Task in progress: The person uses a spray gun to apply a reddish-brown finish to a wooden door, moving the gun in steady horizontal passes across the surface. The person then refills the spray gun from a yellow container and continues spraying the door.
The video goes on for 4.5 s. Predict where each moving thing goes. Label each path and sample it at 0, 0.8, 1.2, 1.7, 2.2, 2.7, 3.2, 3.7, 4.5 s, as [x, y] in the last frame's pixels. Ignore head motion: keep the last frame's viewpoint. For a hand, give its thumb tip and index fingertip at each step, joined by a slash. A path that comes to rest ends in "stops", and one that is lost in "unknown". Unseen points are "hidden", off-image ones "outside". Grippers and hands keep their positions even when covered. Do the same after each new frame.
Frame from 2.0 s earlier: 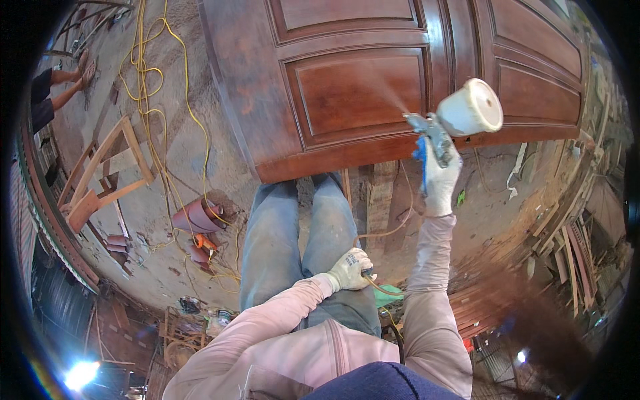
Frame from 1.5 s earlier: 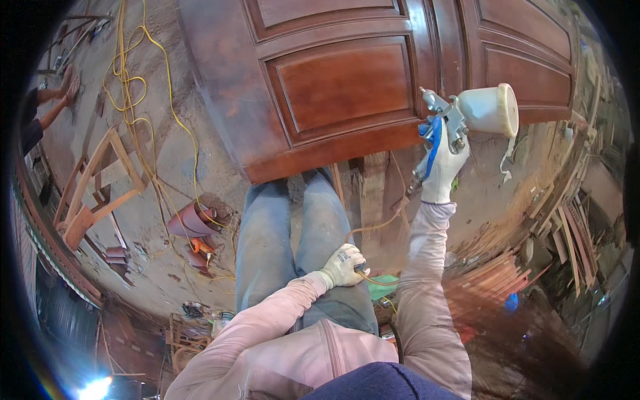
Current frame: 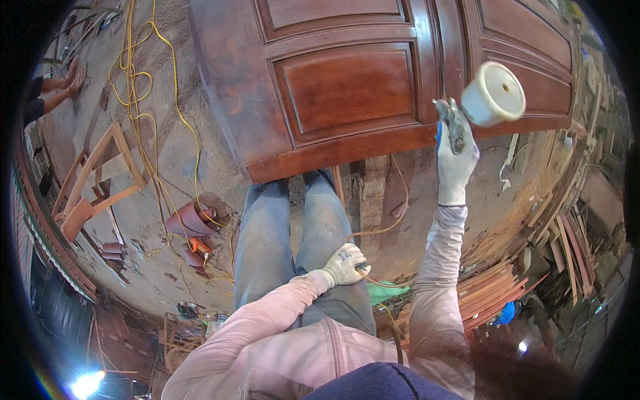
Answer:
spray gun with white cup: [460, 120] [472, 88] [419, 79] [402, 56] [474, 58] [362, 27] [465, 36] [358, 9] outside
tan air hose: [384, 230] [389, 224] [389, 223] [392, 221] [395, 220] [394, 214] [413, 241] [393, 214] [413, 226]
left hand: [367, 268]/[359, 267] [378, 259]/[369, 259] [378, 259]/[367, 259] [378, 258]/[370, 255] [388, 249]/[380, 249] [382, 246]/[372, 247] [378, 247]/[370, 246] stops
right hand: [444, 124]/[451, 105] [458, 91]/[459, 82] [402, 89]/[407, 66] [386, 68]/[389, 55] [459, 61]/[464, 47] [349, 39]/[347, 37] [449, 39]/[453, 32] [349, 23]/[348, 20] [378, 8]/[379, 1]

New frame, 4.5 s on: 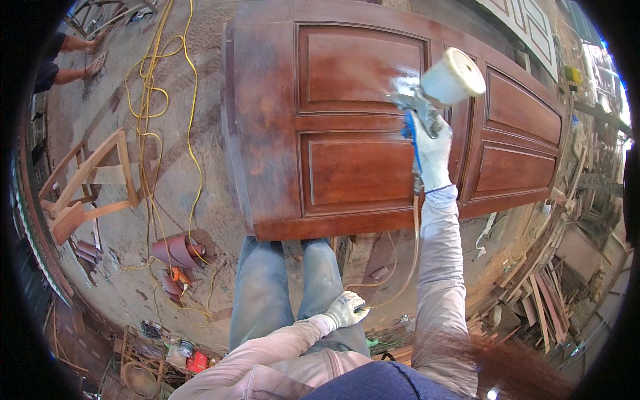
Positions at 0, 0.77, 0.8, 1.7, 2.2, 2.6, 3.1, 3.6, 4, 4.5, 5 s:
spray gun with white cup: [425, 102] [456, 91] [445, 81] [441, 42] [443, 37] [473, 48] outside [505, 59] [482, 52] [382, 136] [311, 296]
tan air hose: [398, 295] [408, 279] [408, 272] [411, 253] [403, 236] [416, 239] [388, 219] [425, 237] [422, 265] [342, 300] [207, 302]
left hand: [366, 312]/[361, 306] [365, 300]/[363, 294] [365, 299]/[364, 292] [367, 292]/[366, 286] [368, 292]/[366, 287] [371, 293]/[369, 289] [367, 290]/[366, 286] [373, 293]/[371, 288] [374, 297]/[370, 289] [305, 316]/[307, 312] [158, 283]/[162, 281]
right hand: [413, 113]/[414, 104] [441, 96]/[446, 85] [433, 91]/[437, 79] [423, 47]/[422, 46] [426, 39]/[425, 39] [455, 48]/[458, 49] [357, 4]/[357, 3] [486, 56]/[491, 57] [465, 53]/[463, 51] [367, 153]/[375, 125] [296, 294]/[310, 284]

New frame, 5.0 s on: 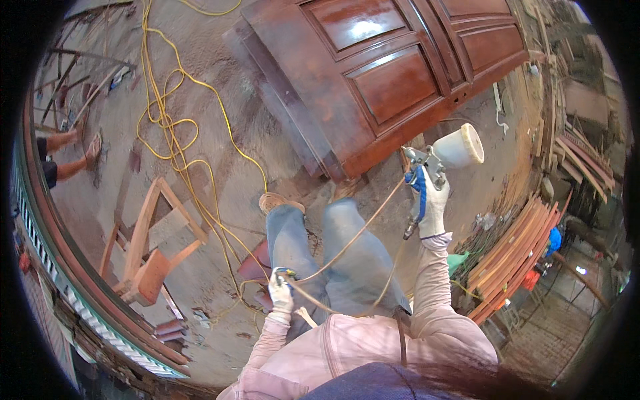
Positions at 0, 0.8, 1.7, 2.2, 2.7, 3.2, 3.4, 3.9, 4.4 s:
spray gun with white cup: [430, 163] [418, 172] [311, 126] [309, 137] [319, 220] [310, 220] [315, 214] [323, 283] [298, 268]
tan air hose: [338, 257] [317, 207] [225, 119] [240, 158] [306, 209] [212, 184] [293, 186] [336, 225] [217, 181]
left hand: [282, 273]/[285, 269] [278, 187]/[276, 196] [164, 112]/[162, 110] [215, 120]/[219, 138] [276, 196]/[273, 194] [261, 159]/[261, 158] [274, 175]/[268, 173] [377, 222]/[371, 219] [255, 171]/[251, 168]
right hand: [420, 167]/[423, 158] [408, 173]/[416, 164] [293, 124]/[317, 120] [291, 129]/[314, 126] [311, 222]/[320, 217] [302, 227]/[308, 218] [309, 221]/[315, 213] [298, 274]/[307, 289] [289, 274]/[291, 269]

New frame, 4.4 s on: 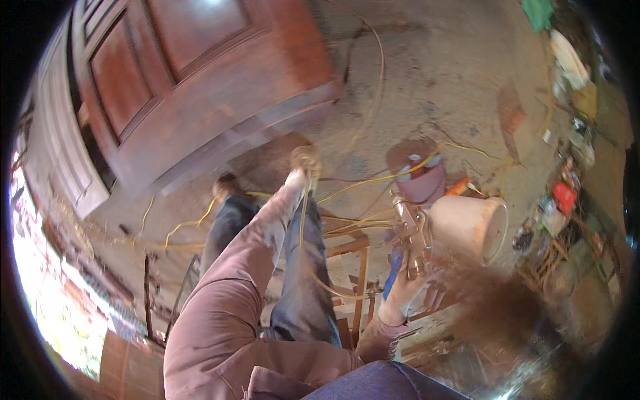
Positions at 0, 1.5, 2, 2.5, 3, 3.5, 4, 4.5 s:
spray gun with white cup: [420, 232] [278, 193] [270, 194] [151, 216] [298, 165] [179, 192] [161, 174] [302, 118]
tan air hose: [303, 220] [277, 332] [276, 325] [257, 325] [276, 326] [268, 321] [267, 316] [280, 311]
left hand: [309, 172]/[305, 174] [225, 275]/[225, 273] [231, 279]/[229, 278] [232, 279]/[231, 279] stops
right hand: [415, 256]/[416, 239] [263, 205]/[278, 189] [256, 207]/[271, 184] [150, 231]/[150, 210] [277, 175]/[301, 155] [176, 206]/[177, 184] [158, 189]/[159, 168] [279, 127]/[299, 103]

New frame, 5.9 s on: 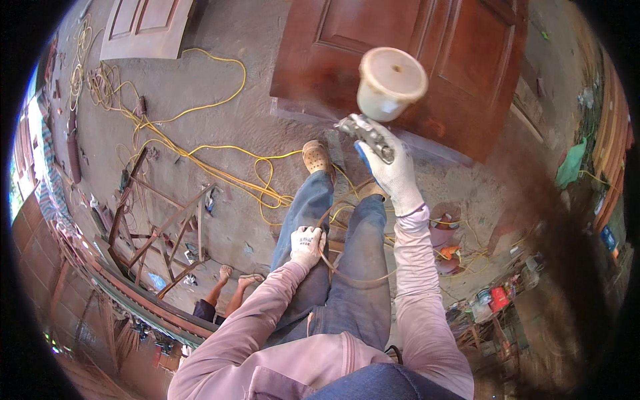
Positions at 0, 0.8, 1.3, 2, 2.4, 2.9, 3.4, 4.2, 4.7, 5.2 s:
spray gun with white cup: [374, 130] [339, 66] [346, 63] [502, 246] [489, 325] [545, 278] [536, 194] [538, 167] [540, 173] [567, 76]
tan air hose: [355, 281] [379, 252] [392, 241] [384, 259] [420, 265] [500, 252] [483, 284] [519, 252] [521, 250] [535, 227]
left hand: [323, 236]/[318, 236] [334, 228]/[328, 229] [346, 223]/[341, 225] [360, 225]/[353, 214] [425, 265]/[421, 255] [483, 272]/[484, 267] [481, 258]/[474, 253] [514, 239]/[509, 238] [515, 236]/[510, 235] [522, 227]/[516, 227]
right hand: [364, 140]/[369, 119] [337, 83]/[331, 61] [344, 76]/[337, 55] [475, 261]/[498, 237] [478, 331]/[489, 320] [535, 286]/[546, 273] [532, 204]/[535, 188] [537, 179]/[536, 165] [539, 181]/[537, 168] [561, 85]/[563, 74]

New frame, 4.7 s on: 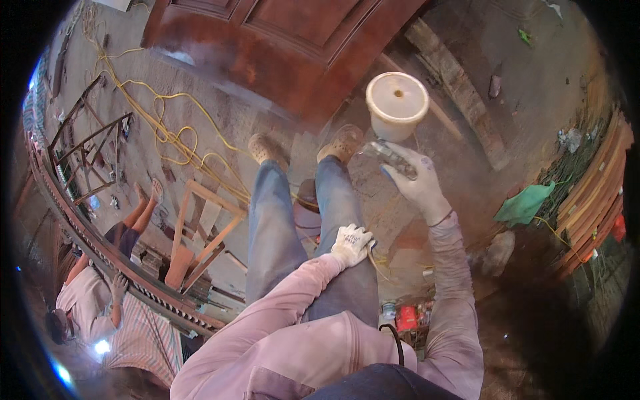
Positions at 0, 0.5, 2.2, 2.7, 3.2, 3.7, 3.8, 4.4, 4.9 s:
spray gun with white cup: [393, 151] [486, 17] [502, 318] [550, 295] [613, 263] hidden hidden hidden hidden
tan air hose: [377, 266] [409, 244] [558, 215] [586, 220] [557, 137] [586, 92] [595, 79] hidden hidden
left hand: [372, 244]/[367, 240] [383, 235]/[377, 233] [551, 241]/[548, 237] [609, 196]/[607, 195] [555, 92]/[551, 96] [584, 76]/[577, 72] unknown
right hand: [388, 163]/[389, 141] [471, 28]/[479, 16] [493, 319]/[498, 314] [558, 280]/[561, 275] [621, 219]/[621, 214] unknown

